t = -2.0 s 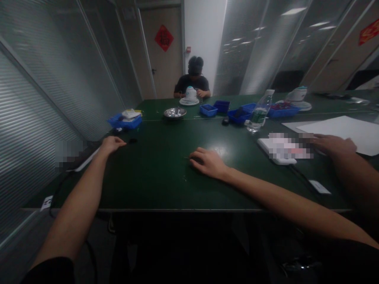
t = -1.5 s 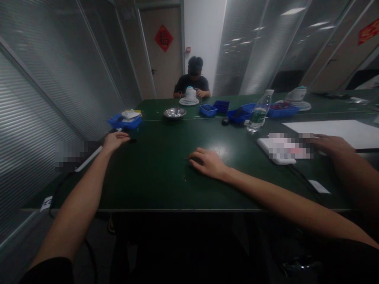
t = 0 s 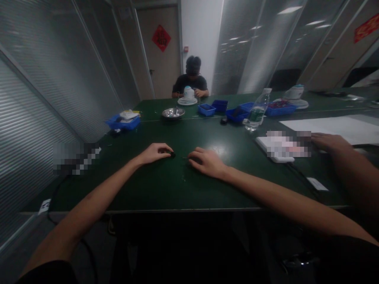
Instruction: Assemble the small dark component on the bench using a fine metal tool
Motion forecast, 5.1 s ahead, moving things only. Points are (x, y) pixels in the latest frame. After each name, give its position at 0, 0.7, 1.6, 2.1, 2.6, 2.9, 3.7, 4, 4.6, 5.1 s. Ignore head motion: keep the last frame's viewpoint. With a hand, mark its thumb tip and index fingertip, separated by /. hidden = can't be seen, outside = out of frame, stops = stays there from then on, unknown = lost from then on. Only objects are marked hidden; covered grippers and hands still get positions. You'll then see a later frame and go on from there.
small dark component: (173, 155) (183, 162) (150, 145) (133, 143) (133, 143) (135, 142) (147, 144) (180, 160) stops
left hand: (169, 155)/(172, 152) (181, 163)/(184, 160) (149, 147)/(150, 145) (128, 147)/(123, 146) (133, 141)/(131, 137) (134, 143)/(133, 140) (148, 146)/(148, 144) (176, 160)/(179, 158) (179, 161)/(182, 159) (181, 165)/(186, 151)

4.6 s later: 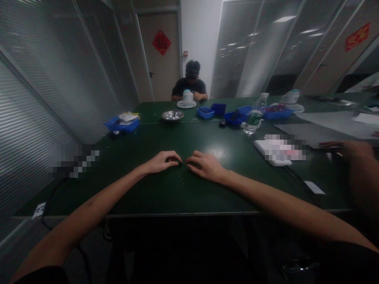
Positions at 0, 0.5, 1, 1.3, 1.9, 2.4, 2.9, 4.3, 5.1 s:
small dark component: (179, 164) (181, 165) (180, 167) (154, 147) (131, 144) (131, 144) (132, 143) (173, 158) (182, 166)
left hand: (178, 164)/(181, 162) (180, 168)/(185, 154) (177, 168)/(181, 164) (152, 150)/(154, 146) (125, 147)/(128, 142) (124, 145)/(123, 144) (131, 143)/(130, 141) (171, 159)/(174, 157) (181, 168)/(184, 164)

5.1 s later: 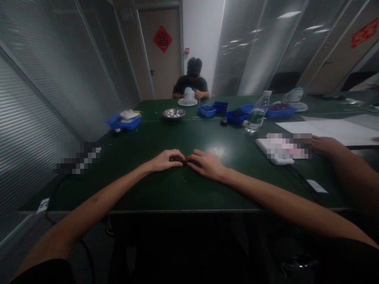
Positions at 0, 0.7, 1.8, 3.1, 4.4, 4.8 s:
small dark component: (184, 163) (172, 159) (133, 142) (173, 158) (182, 164) (177, 156)
left hand: (182, 165)/(185, 161) (170, 159)/(172, 156) (130, 141)/(127, 139) (171, 159)/(174, 156) (180, 166)/(187, 153) (173, 157)/(178, 154)
right hand: (190, 165)/(187, 161) (195, 158)/(194, 156) (194, 159)/(194, 157) (191, 164)/(188, 160) (193, 161)/(191, 158) (195, 158)/(194, 156)

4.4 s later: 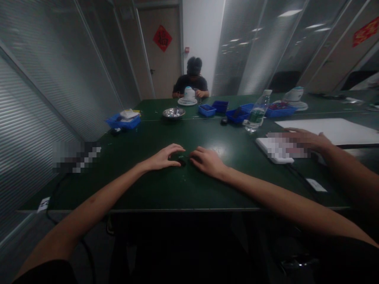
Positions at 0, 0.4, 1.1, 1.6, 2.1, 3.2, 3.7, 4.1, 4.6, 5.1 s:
small dark component: (182, 163) (177, 155) (134, 141) (134, 141) (135, 141) hidden (133, 141) (137, 140) (180, 158) (181, 159)
left hand: (181, 165)/(187, 152) (173, 156)/(178, 153) (130, 141)/(132, 139) (126, 143)/(125, 142) (134, 140)/(133, 138) unknown

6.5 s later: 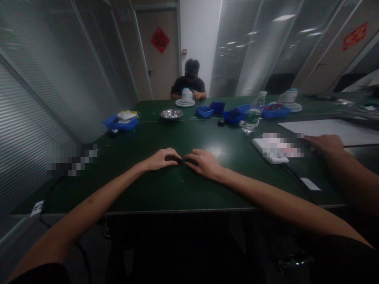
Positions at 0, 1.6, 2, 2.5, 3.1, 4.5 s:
small dark component: (179, 163) (134, 141) (135, 142) (167, 153) (180, 161) (149, 144)
left hand: (177, 164)/(181, 160) (134, 140)/(132, 140) (133, 142)/(133, 141) (164, 153)/(167, 151) (178, 161)/(183, 159) (148, 146)/(149, 143)

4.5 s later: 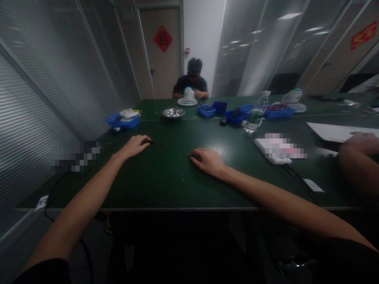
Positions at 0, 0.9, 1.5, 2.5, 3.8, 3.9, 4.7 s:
small dark component: (151, 142) (132, 140) (132, 140) (175, 153) (183, 160) stops
left hand: (150, 145)/(151, 141) (123, 142)/(124, 140) (131, 140)/(132, 137) (173, 153)/(177, 152) (180, 160)/(186, 151) stops

